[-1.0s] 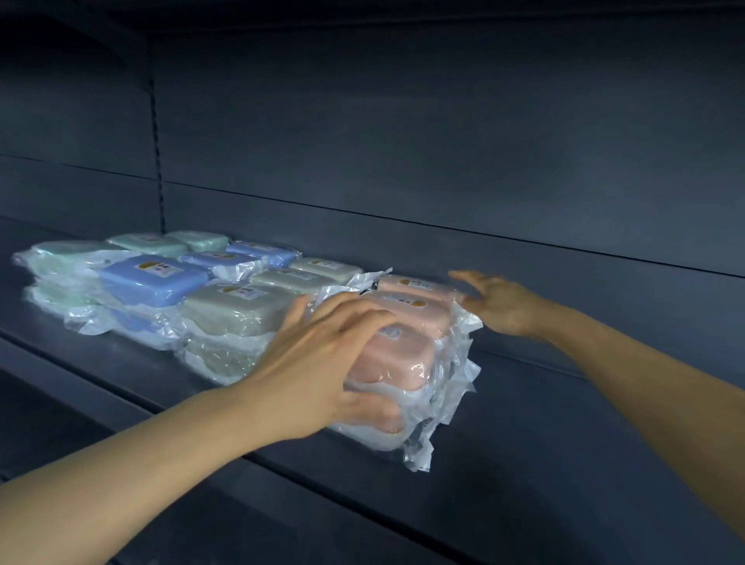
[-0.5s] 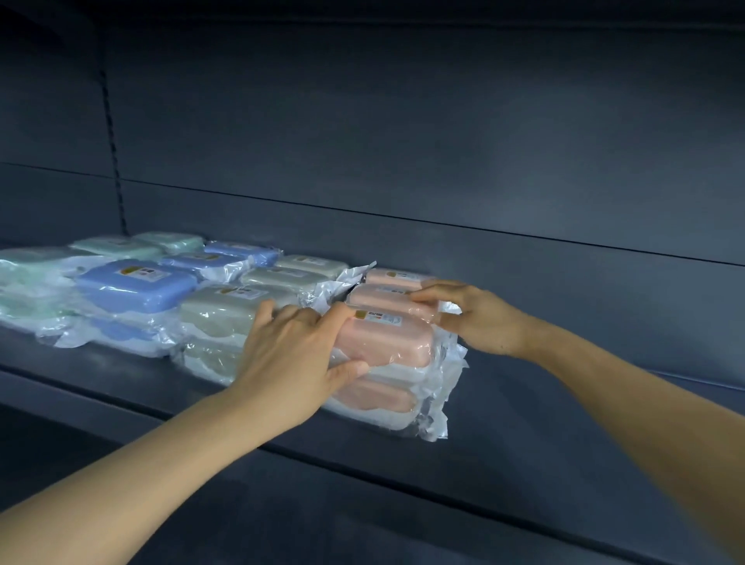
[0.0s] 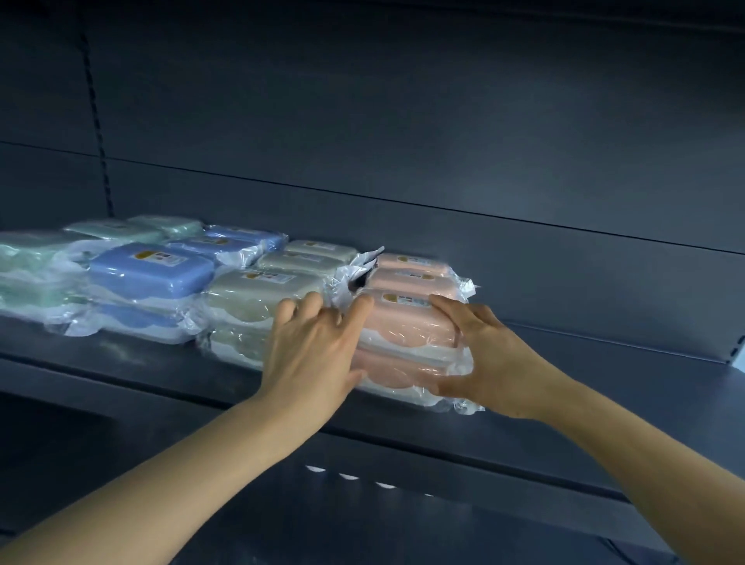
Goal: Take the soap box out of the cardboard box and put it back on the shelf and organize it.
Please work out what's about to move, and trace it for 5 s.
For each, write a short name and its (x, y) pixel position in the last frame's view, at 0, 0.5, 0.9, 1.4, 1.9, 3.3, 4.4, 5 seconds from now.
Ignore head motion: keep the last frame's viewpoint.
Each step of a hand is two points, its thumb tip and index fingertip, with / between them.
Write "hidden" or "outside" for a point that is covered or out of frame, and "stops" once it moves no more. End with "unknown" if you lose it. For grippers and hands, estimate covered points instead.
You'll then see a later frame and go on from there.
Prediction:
pink wrapped soap box: (407, 323) (403, 321) (410, 323) (391, 324) (391, 319) (408, 323) stops
green wrapped soap box: (35, 254) (35, 254) (35, 254) (35, 254) (35, 254) (35, 254) (45, 255) (70, 255)
left hand: (354, 389)/(355, 310) (368, 330)/(375, 278) (321, 341)/(319, 280) (234, 331)/(268, 280) (266, 315)/(299, 260) (164, 310)/(184, 243) outside/(13, 217) (26, 264)/(33, 222)
right hand: (420, 381)/(425, 292) (422, 365)/(422, 289) (427, 377)/(445, 281) (396, 377)/(418, 287) (408, 359)/(419, 292) (265, 332)/(259, 262) (109, 321)/(117, 241) (160, 301)/(151, 239)

